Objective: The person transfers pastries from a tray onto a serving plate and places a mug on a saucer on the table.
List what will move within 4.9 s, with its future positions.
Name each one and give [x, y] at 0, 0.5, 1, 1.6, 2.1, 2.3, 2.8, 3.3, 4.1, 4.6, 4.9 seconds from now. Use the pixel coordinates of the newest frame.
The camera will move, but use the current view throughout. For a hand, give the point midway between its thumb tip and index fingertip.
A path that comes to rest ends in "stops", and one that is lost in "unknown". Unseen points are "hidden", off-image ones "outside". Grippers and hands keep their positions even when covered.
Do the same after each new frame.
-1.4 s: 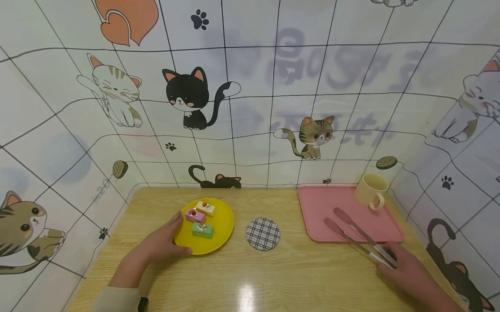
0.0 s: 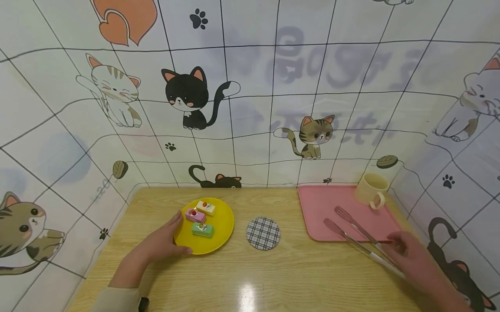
pale yellow mug: [372, 189] [372, 189] [372, 189] [372, 190] [372, 189] [372, 188] [371, 183] [367, 181] [349, 183] [335, 187] [325, 192]
right hand: [387, 240] [394, 212] [385, 196] [384, 196] [385, 197] [386, 196] [386, 192] [384, 191] [369, 192] [354, 196] [345, 200]

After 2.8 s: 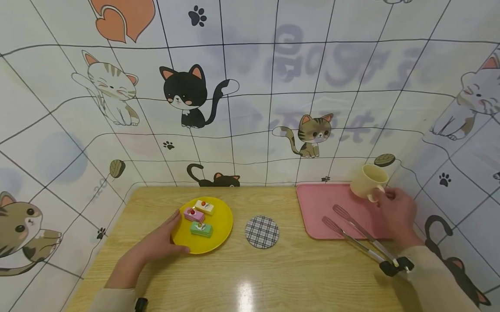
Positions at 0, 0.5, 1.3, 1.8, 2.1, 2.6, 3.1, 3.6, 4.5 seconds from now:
pale yellow mug: [369, 181] [365, 179] [348, 181] [334, 185] [324, 190] [312, 196] [299, 204] [279, 213] [268, 221]
left hand: [189, 232] [191, 223] [232, 227] [251, 232] [256, 233] stops
right hand: [383, 191] [382, 189] [367, 190] [352, 194] [343, 198] [331, 205] [317, 213] [298, 222] [286, 231]

